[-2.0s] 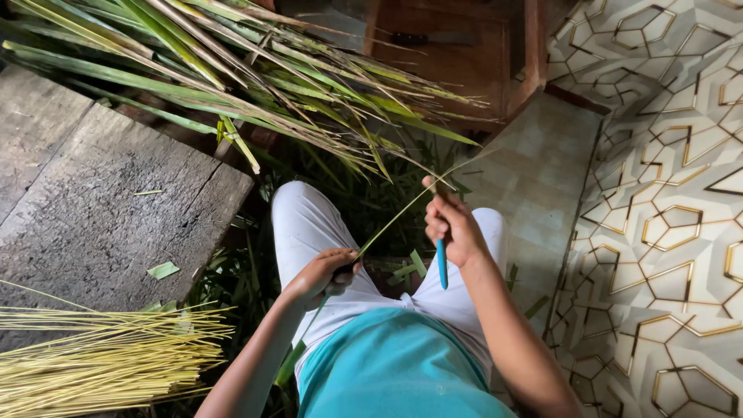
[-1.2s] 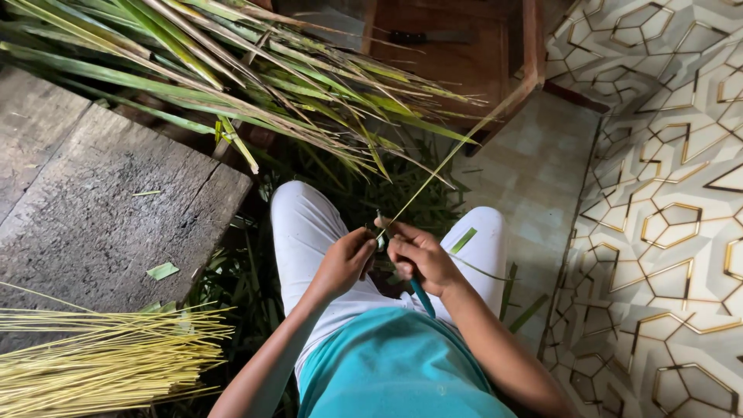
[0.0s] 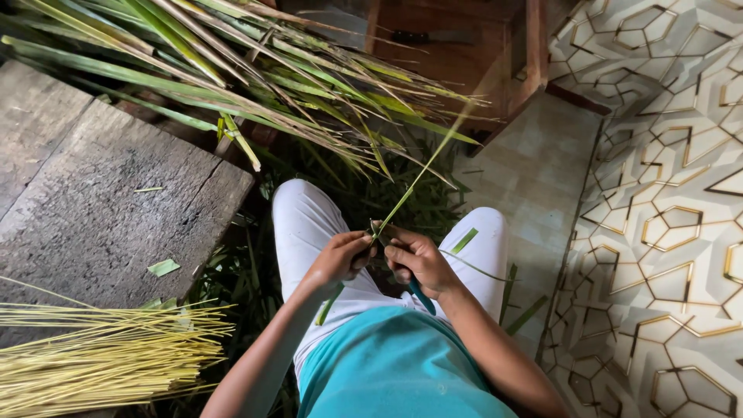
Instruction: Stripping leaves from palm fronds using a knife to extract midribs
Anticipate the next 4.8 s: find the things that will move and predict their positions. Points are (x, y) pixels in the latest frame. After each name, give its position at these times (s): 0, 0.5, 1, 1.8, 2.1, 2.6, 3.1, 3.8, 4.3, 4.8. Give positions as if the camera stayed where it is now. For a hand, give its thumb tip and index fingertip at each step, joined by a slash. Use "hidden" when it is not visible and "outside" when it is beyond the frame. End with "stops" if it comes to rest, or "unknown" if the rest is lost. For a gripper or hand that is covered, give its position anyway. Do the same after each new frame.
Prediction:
blue-handled knife: (402, 267) (440, 224) (418, 248) (430, 243) (414, 250) (409, 268) (404, 272) (415, 265) (411, 269) (409, 271)
thin palm midrib: (409, 193) (417, 165) (409, 199) (412, 184) (445, 162) (439, 148) (466, 156) (445, 141) (443, 157) (451, 145)
left hand: (367, 237)/(368, 251) (359, 244)/(364, 256) (364, 243)/(368, 257) (363, 244)/(368, 255) (375, 251)/(378, 256) (375, 246)/(377, 250) (373, 242)/(372, 255) (371, 237)/(369, 252) (378, 250)/(381, 254) (374, 253)/(381, 259)
right hand: (385, 245)/(379, 236) (434, 197)/(436, 171) (407, 224)/(398, 199) (419, 216)/(411, 193) (405, 225)/(395, 202) (395, 243)/(384, 226) (384, 250)/(388, 256) (401, 244)/(396, 215) (400, 243)/(394, 218) (395, 246)/(386, 223)

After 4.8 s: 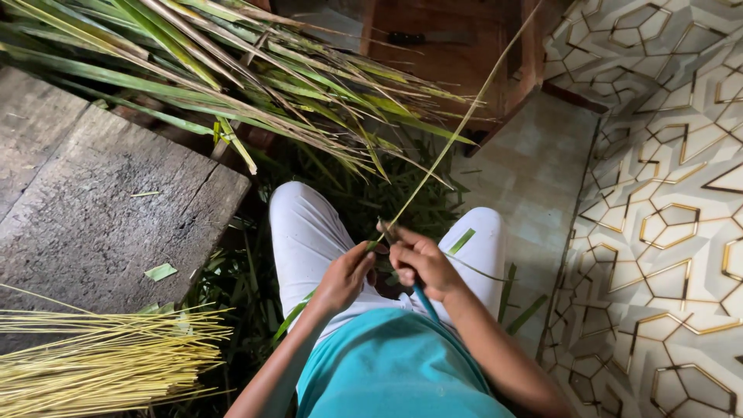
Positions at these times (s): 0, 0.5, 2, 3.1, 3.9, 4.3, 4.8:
blue-handled knife: (407, 273) (418, 253) (400, 269) (398, 272) (430, 240) (412, 253) (428, 240)
thin palm midrib: (447, 146) (442, 154) (424, 195) (447, 163) (423, 183) (432, 166) (432, 175)
left hand: (372, 255)/(379, 261) (368, 257)/(377, 266) (371, 248)/(367, 257) (374, 251)/(371, 255) (362, 255)/(364, 271) (364, 259)/(365, 273) (368, 264)/(372, 259)
right hand: (393, 247)/(384, 225) (412, 223)/(402, 198) (380, 253)/(376, 246) (382, 253)/(378, 229) (422, 210)/(414, 186) (404, 229)/(394, 205) (420, 209)/(412, 192)

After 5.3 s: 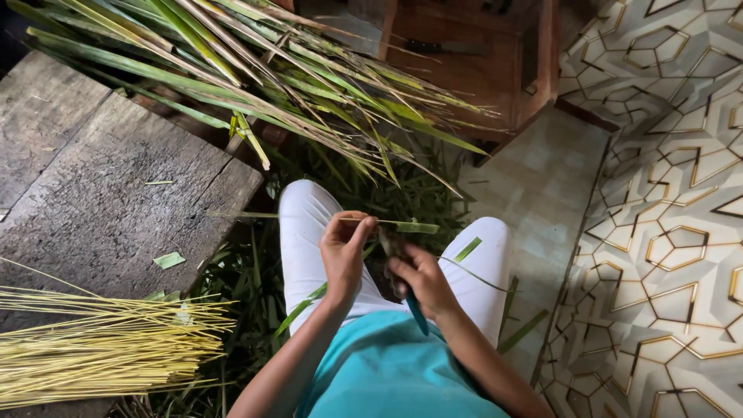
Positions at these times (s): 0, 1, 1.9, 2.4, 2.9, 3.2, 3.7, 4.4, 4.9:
blue-handled knife: (402, 280) (416, 273) (438, 244) (416, 240) (402, 244) (406, 247) (396, 252) (412, 239) (400, 267)
thin palm midrib: (331, 217) (337, 263) (321, 308) (294, 309) (290, 309) (283, 310) (287, 323) (278, 303) (291, 312)
left hand: (372, 219)/(366, 218) (390, 253)/(387, 218) (392, 259)/(398, 257) (367, 260)/(371, 258) (366, 257)/(370, 252) (357, 259)/(363, 256) (357, 269)/(362, 267) (342, 258)/(349, 255) (371, 241)/(376, 240)
right hand: (393, 261)/(387, 249) (409, 248)/(401, 228) (427, 222)/(432, 191) (410, 211)/(402, 200) (394, 214)/(388, 210) (394, 219)/(388, 215) (380, 224)/(377, 222) (406, 214)/(402, 203) (386, 241)/(382, 223)

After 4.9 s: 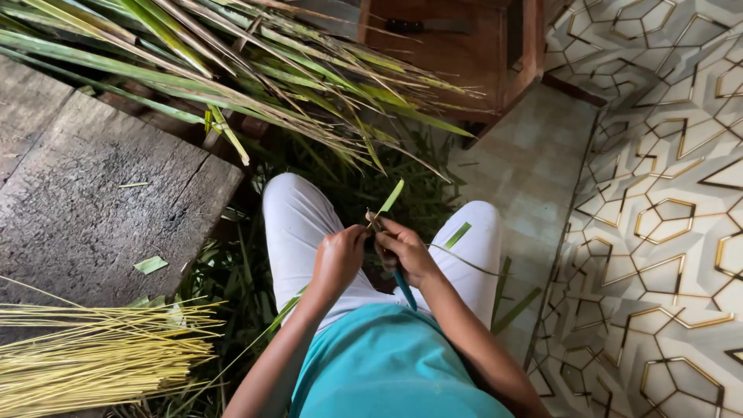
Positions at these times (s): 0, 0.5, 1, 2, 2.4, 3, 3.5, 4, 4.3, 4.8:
blue-handled knife: (392, 261) (409, 236) (410, 244) (394, 265) (412, 237) (393, 265) (421, 247) (429, 241) (425, 242) (417, 260)
thin palm midrib: (284, 313) (284, 323) (284, 316) (291, 310) (292, 321) (291, 311) (272, 319) (203, 296) (85, 316) hidden
left hand: (362, 237)/(367, 235) (365, 248)/(371, 246) (355, 243)/(360, 239) (362, 235)/(366, 230) (366, 245)/(371, 241) (367, 236)/(369, 233) (357, 243)/(359, 243) (292, 257)/(308, 248) (193, 284)/(200, 285) (246, 264)/(246, 246)
right hand: (377, 236)/(372, 218) (400, 209)/(395, 183) (403, 212)/(397, 199) (378, 239)/(371, 217) (401, 206)/(393, 188) (381, 235)/(373, 220) (408, 214)/(407, 188) (421, 208)/(418, 195) (418, 213)/(411, 197) (408, 234)/(402, 219)

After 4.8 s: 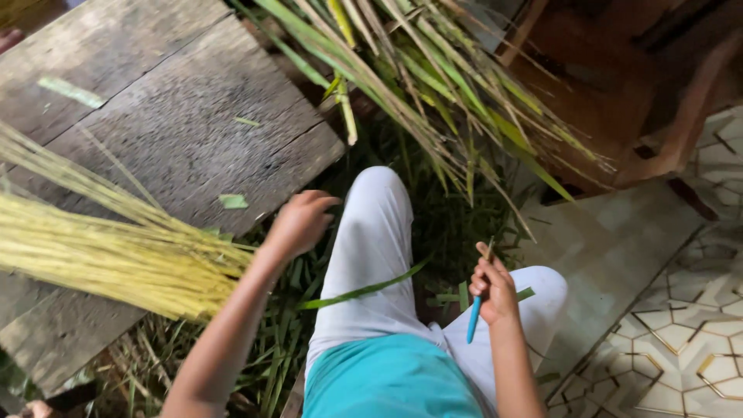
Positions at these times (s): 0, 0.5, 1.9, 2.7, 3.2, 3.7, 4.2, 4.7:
blue-handled knife: (481, 289) (481, 300) (502, 292) (522, 309) (495, 318) (494, 321) (495, 328) (498, 316)
long green palm leaflet: hidden hidden (506, 263) (565, 168) (602, 189) (618, 203) (591, 179) (564, 176)
left hand: (328, 221)/(335, 205) (374, 138)/(363, 119) (470, 316)/(475, 271) (459, 281)/(468, 269) (475, 287)/(473, 283) (474, 282)/(473, 296) (478, 275)/(476, 290) (471, 280)/(470, 296)
right hand: (483, 261)/(482, 244) (484, 276)/(485, 259) (509, 255)/(500, 242) (521, 271)/(502, 286) (487, 296)/(484, 262) (482, 296)/(478, 290) (486, 298)/(480, 278) (495, 284)/(492, 266)

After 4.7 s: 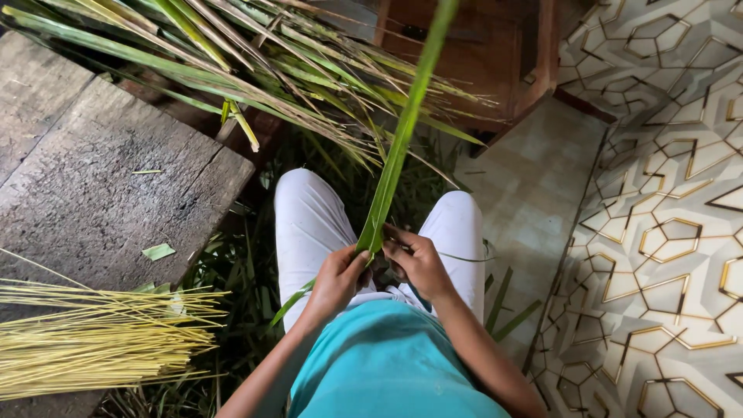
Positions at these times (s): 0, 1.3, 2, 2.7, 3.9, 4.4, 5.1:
blue-handled knife: (402, 273) (409, 241) (400, 246) (408, 244) (403, 254) (399, 257) (384, 274)
long green palm leaflet: (406, 128) (430, 139) (418, 154) (407, 177) (365, 215) (352, 196) (373, 228)
left hand: (366, 251)/(371, 265) (357, 259)/(350, 244) (340, 279)/(340, 252) (355, 272)/(351, 244) (356, 225)/(361, 208) (362, 211)/(342, 201) (360, 240)/(363, 247)
right hand: (388, 245)/(381, 231) (405, 207)/(406, 186) (397, 210)/(398, 193) (406, 210)/(403, 202) (406, 217)/(401, 225) (407, 219)/(403, 203) (364, 250)/(366, 248)

